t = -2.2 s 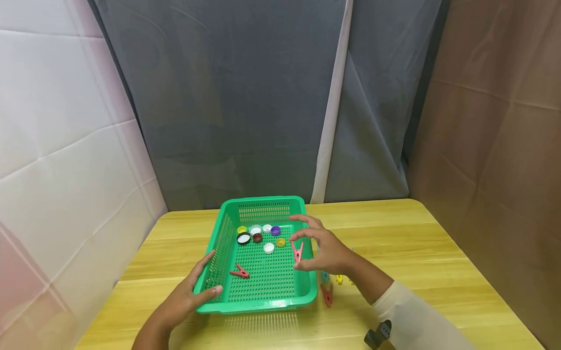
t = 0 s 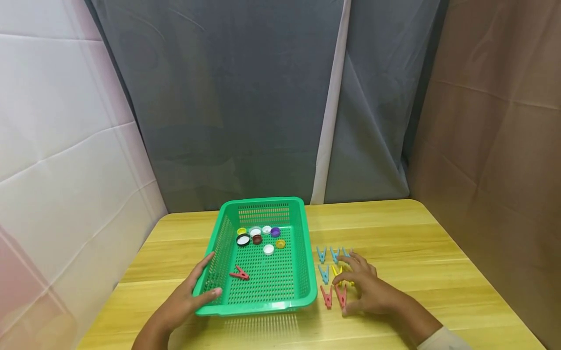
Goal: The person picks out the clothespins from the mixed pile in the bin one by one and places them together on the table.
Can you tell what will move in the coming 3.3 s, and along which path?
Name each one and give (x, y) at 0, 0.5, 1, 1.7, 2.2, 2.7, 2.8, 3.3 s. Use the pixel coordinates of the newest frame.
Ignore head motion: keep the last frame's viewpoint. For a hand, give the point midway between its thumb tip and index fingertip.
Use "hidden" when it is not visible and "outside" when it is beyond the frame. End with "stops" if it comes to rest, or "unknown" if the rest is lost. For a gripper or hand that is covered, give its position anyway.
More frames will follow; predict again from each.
right hand: (323, 299) (323, 294) (323, 290) (321, 281) (316, 262) (301, 243) (295, 242) (263, 233)

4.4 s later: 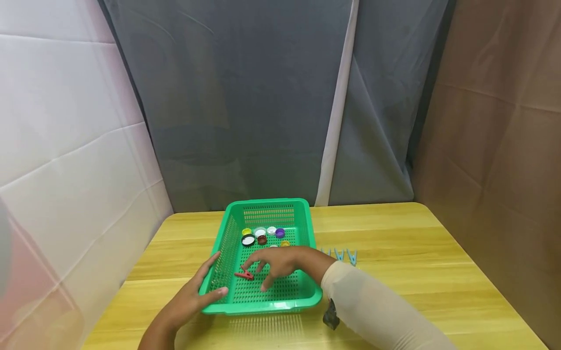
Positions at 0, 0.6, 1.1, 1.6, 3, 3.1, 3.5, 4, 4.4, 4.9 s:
red clothespin: (245, 275) (246, 275) (245, 274) (245, 272) (246, 253) (248, 250) (248, 255) (250, 253) (249, 259) (252, 259)
right hand: (240, 278) (241, 286) (245, 289) (245, 284) (238, 257) (239, 254) (241, 253) (239, 253) (245, 263) (239, 264)

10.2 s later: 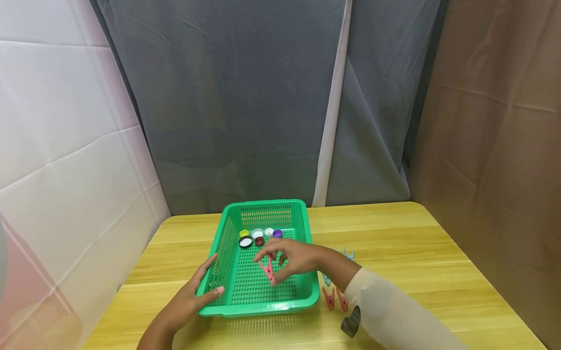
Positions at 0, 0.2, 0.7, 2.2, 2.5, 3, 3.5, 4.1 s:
red clothespin: (268, 270) (276, 265) (303, 260) (358, 286) (358, 294) (358, 299) stops
right hand: (250, 272) (258, 267) (285, 261) (340, 282) (341, 293) (339, 296) stops

